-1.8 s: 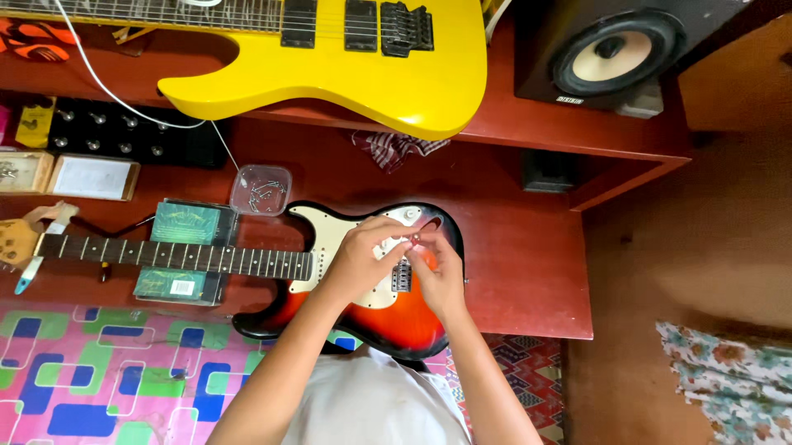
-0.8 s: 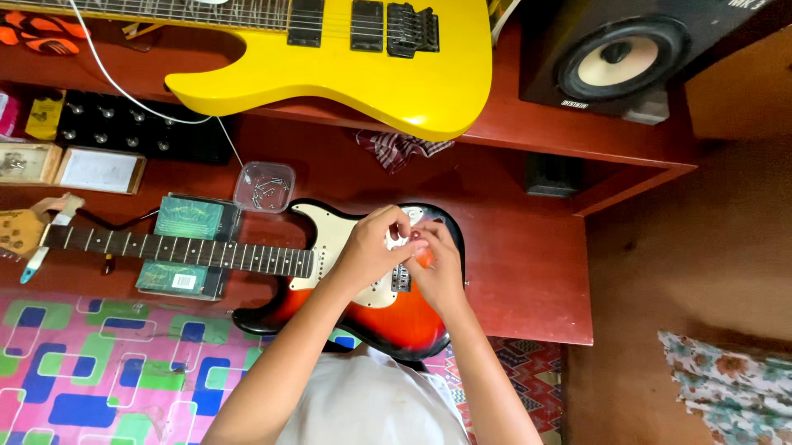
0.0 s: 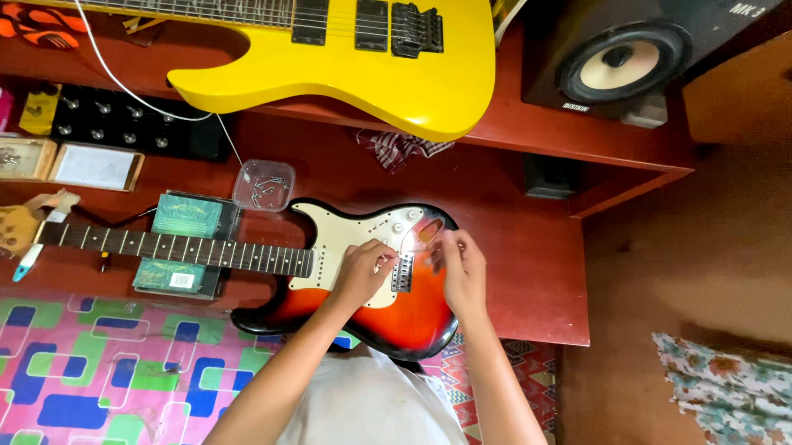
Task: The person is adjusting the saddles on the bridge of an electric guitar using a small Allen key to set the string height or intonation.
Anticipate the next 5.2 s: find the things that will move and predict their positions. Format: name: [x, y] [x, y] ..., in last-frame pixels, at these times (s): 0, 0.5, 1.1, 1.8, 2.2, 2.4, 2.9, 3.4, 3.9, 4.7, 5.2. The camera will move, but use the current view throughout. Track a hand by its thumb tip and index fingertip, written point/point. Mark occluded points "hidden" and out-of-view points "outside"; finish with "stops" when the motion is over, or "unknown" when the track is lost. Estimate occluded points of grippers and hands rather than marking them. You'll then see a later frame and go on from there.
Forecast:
small red-handled screwdriver: [429, 247] [364, 238] [379, 217] [427, 252] [419, 249] [410, 247] [411, 236] [402, 230] [413, 234] [411, 232] [405, 235]
left hand: [395, 264]/[396, 259] [272, 195]/[270, 194] [270, 177]/[276, 177] [390, 258]/[396, 258] [387, 256]/[392, 253] [386, 230]/[405, 215] [407, 240]/[417, 231] [406, 234]/[404, 227] [414, 237]/[420, 228] [422, 241]/[423, 228] [416, 243]/[400, 233]
right hand: [448, 231]/[434, 248] [373, 220]/[367, 226] [389, 211]/[387, 209] [429, 245]/[426, 251] [415, 245]/[415, 250] [406, 247]/[405, 250] [405, 242]/[398, 240] [391, 248]/[392, 222] [408, 246]/[417, 235] [410, 243]/[418, 238] [398, 249]/[407, 233]

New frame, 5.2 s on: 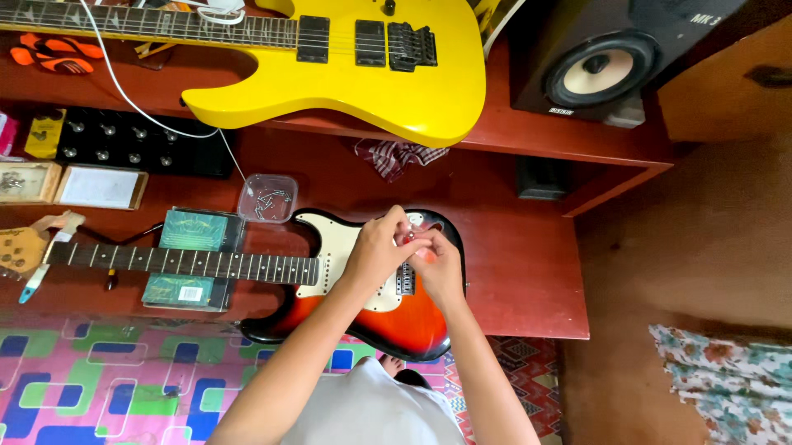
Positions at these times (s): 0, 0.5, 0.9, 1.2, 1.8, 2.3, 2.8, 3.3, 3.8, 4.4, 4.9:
left hand: [422, 245]/[406, 236] [424, 250]/[428, 238] [423, 247]/[426, 224] [419, 246]/[413, 233] [425, 242]/[425, 222] [425, 245]/[415, 231] [425, 254]/[426, 232] [426, 243]/[420, 228] [420, 243]/[424, 234] [429, 245]/[416, 233] [419, 239]/[427, 228]
right hand: [403, 252]/[411, 237] [418, 255]/[425, 246] [411, 250]/[418, 228] [410, 250]/[405, 240] [417, 247]/[415, 235] [411, 247]/[418, 236] [409, 254]/[417, 240] [416, 244]/[418, 237] [412, 251]/[427, 225] [414, 248]/[415, 232] [417, 242]/[417, 234]

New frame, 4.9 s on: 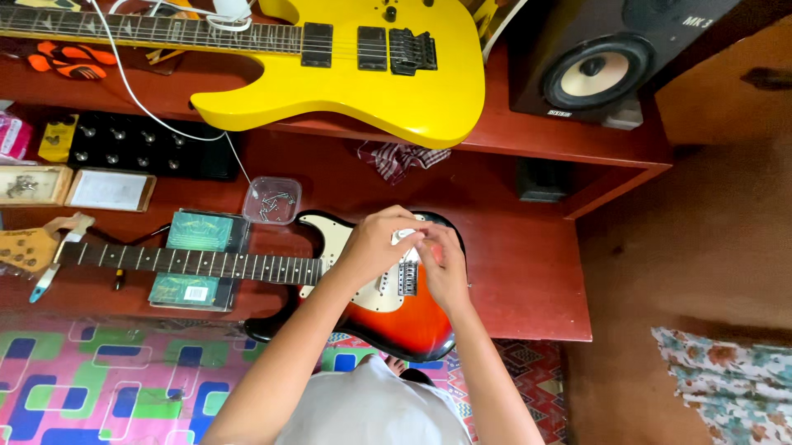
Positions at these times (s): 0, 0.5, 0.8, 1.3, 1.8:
left hand: [421, 236]/[428, 226] [425, 240]/[434, 227] [433, 239]/[431, 228] [385, 211]/[389, 207] [423, 241]/[423, 226]

